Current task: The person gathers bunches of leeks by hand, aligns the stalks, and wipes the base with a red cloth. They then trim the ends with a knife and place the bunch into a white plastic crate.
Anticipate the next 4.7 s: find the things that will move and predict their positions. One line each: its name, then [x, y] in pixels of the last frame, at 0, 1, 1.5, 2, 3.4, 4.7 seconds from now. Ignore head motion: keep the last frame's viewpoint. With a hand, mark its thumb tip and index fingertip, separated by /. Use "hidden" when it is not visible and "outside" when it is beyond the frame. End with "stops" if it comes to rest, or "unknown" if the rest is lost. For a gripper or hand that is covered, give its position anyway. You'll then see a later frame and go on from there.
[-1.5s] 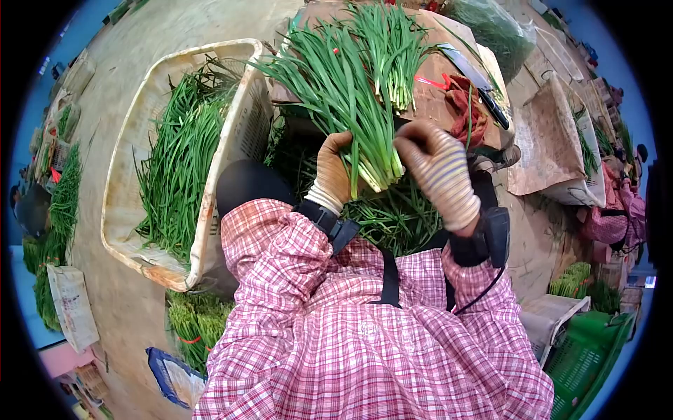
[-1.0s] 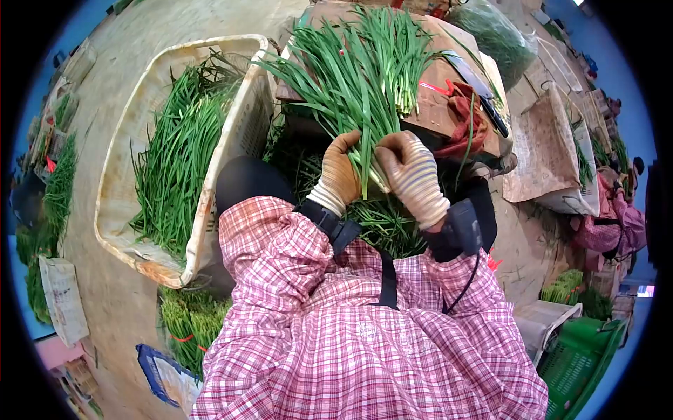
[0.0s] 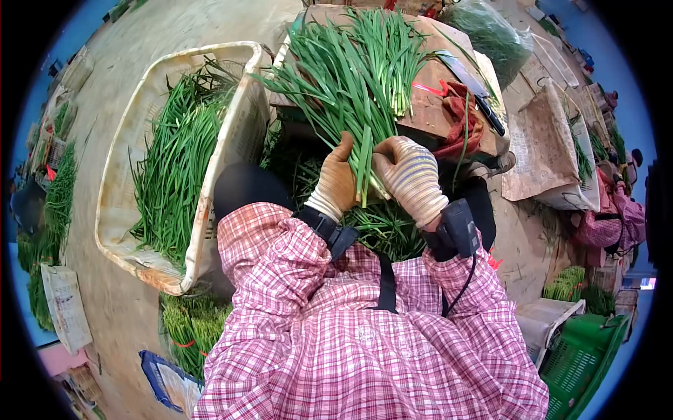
left hand: [341, 132]/[377, 137] [354, 138]/[377, 138] [342, 129]/[380, 133] [371, 138]/[376, 138] [371, 133]/[378, 135] [367, 158]/[349, 132]
right hand: [377, 158]/[383, 150] [388, 155]/[391, 152] [416, 156]/[416, 145] [374, 163]/[393, 133] [388, 195]/[399, 175] [363, 187]/[373, 171]

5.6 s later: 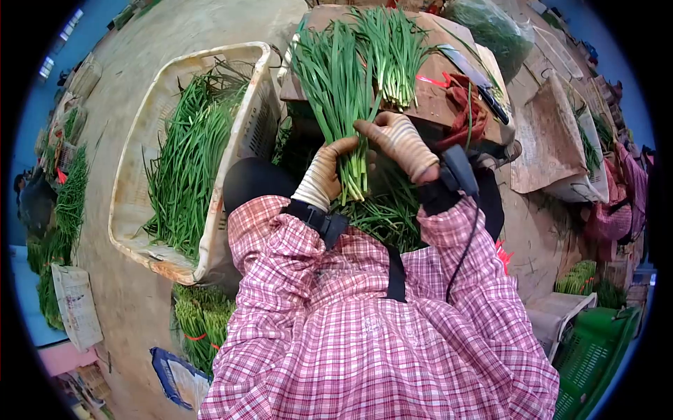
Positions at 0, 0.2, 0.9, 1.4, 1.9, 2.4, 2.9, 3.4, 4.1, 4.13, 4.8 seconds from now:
bunch of green leeks: [339, 105] [340, 106] [339, 79] [350, 5] [324, 15] [338, 44] [404, 38] [388, 5] [377, 50] [378, 51] [388, 51]
left hand: [350, 139]/[363, 141] [347, 137]/[359, 136] [366, 148]/[356, 126] [368, 60]/[352, 27] [352, 54]/[336, 36] [378, 67]/[389, 63] [410, 30]/[385, 45] [343, 66]/[341, 63] [367, 62]/[353, 47] [369, 64]/[355, 48] [392, 77]/[361, 41]
right hand: [357, 125]/[373, 131] [360, 144]/[366, 132] [354, 122]/[346, 108] [342, 38]/[345, 15] [330, 37]/[323, 32] [370, 113]/[390, 75] [413, 66]/[409, 60] [381, 29]/[383, 34] [400, 66]/[400, 73] [406, 68]/[406, 74] [419, 76]/[422, 71]

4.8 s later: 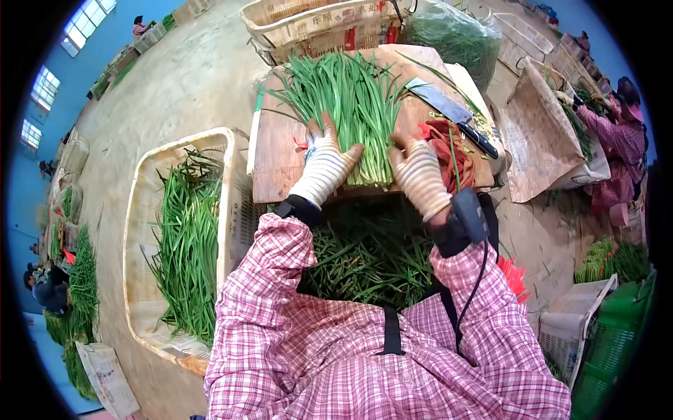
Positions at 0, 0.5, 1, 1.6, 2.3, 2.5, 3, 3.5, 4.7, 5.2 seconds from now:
bunch of green leeks: hidden hidden hidden hidden hidden hidden [198, 242] [195, 240] [198, 257] [209, 251]
left hand: [363, 150]/[321, 113] [357, 154]/[325, 118] [349, 149]/[323, 120] [196, 225]/[185, 217] [175, 213]/[171, 212] [205, 212]/[191, 213] [201, 197]/[200, 215] [200, 208]/[205, 204] [208, 235]/[193, 207] [224, 237]/[204, 222]
right hand: [391, 148]/[393, 138] [382, 152]/[386, 143] [391, 141]/[391, 131] [243, 225]/[241, 222] [209, 219]/[207, 215] [217, 227]/[216, 224] [224, 224]/[224, 224] [221, 213]/[220, 210] [217, 200]/[208, 179] [213, 203]/[211, 194]

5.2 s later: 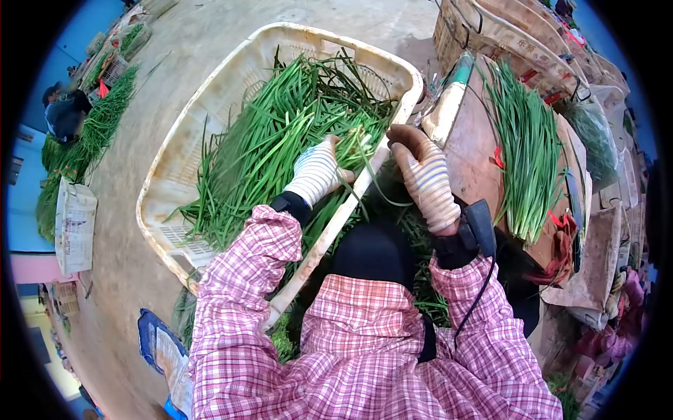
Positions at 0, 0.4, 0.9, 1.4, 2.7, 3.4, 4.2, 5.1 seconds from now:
bunch of green leeks: [326, 184] [295, 185] [291, 211] [292, 263] [484, 346] [453, 336] [435, 318] [459, 329]
left hand: [352, 179]/[330, 144] [310, 159]/[303, 137] [298, 207]/[303, 162] [282, 186]/[295, 171] [449, 367]/[463, 332] [411, 335]/[471, 310] [422, 332]/[439, 286] [423, 339]/[466, 304]
right hand: [395, 146]/[391, 132] [348, 152]/[358, 132] [297, 162]/[304, 142] [391, 91]/[361, 71] [537, 299]/[526, 289] [521, 292]/[523, 286] [519, 306]/[520, 301] [507, 318]/[504, 299]

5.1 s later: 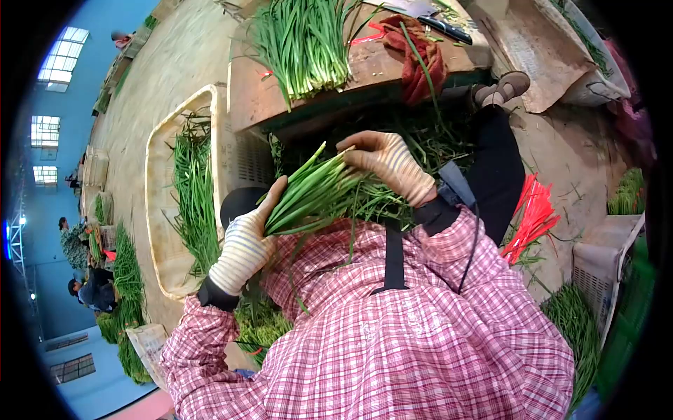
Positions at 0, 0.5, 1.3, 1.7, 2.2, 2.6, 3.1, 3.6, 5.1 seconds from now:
bunch of green leeks: [294, 205] [274, 211] [309, 210] [313, 211] [303, 211] [300, 212] [303, 210] [309, 206] [294, 203]
red cloth: [416, 58] [416, 58] [344, 151] [342, 159] [386, 150] [389, 148] [388, 146] [370, 163] [401, 128]
left hand: [271, 233]/[281, 182] [250, 239]/[260, 189] [310, 241]/[318, 211] [314, 243]/[317, 214] [303, 247]/[307, 222] [304, 244]/[305, 215] [308, 240]/[310, 215] [307, 230]/[317, 220] [295, 236]/[302, 205]
right hand: [349, 157]/[341, 144] [404, 104]/[400, 102] [353, 160]/[350, 157] [351, 168]/[341, 160] [386, 128]/[381, 125] [398, 124]/[390, 119] [392, 131]/[383, 125] [360, 152]/[352, 130] [407, 94]/[401, 82]

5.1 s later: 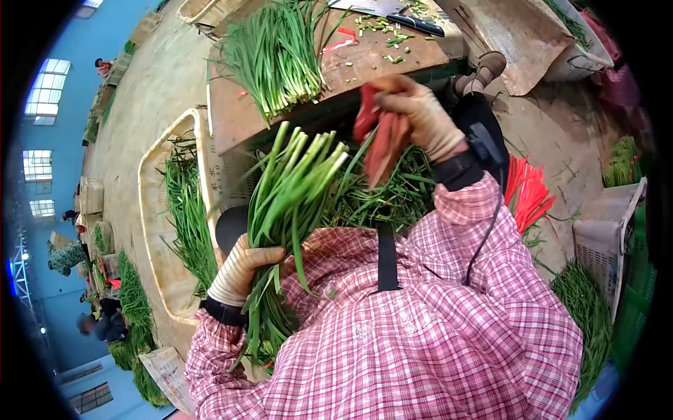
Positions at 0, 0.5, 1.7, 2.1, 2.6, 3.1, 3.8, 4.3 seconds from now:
bunch of green leeks: [280, 220] [280, 214] [266, 232] [281, 236] [265, 232] [257, 230] [272, 229] [259, 227]
red cloth: [381, 131] [347, 114] [382, 40] stops
left hand: [284, 253]/[288, 222] [275, 243]/[293, 237] [279, 257]/[276, 230] [292, 261]/[291, 239] [269, 264]/[271, 236] [250, 246]/[270, 253] [284, 264]/[285, 240] [261, 242]/[277, 235]
right hand: [379, 98]/[372, 86] [349, 127]/[341, 99] [345, 129]/[346, 112] [306, 169]/[292, 149] [336, 136]/[337, 138] [345, 157]/[337, 143] [348, 118]/[338, 110] [342, 176]/[333, 159]

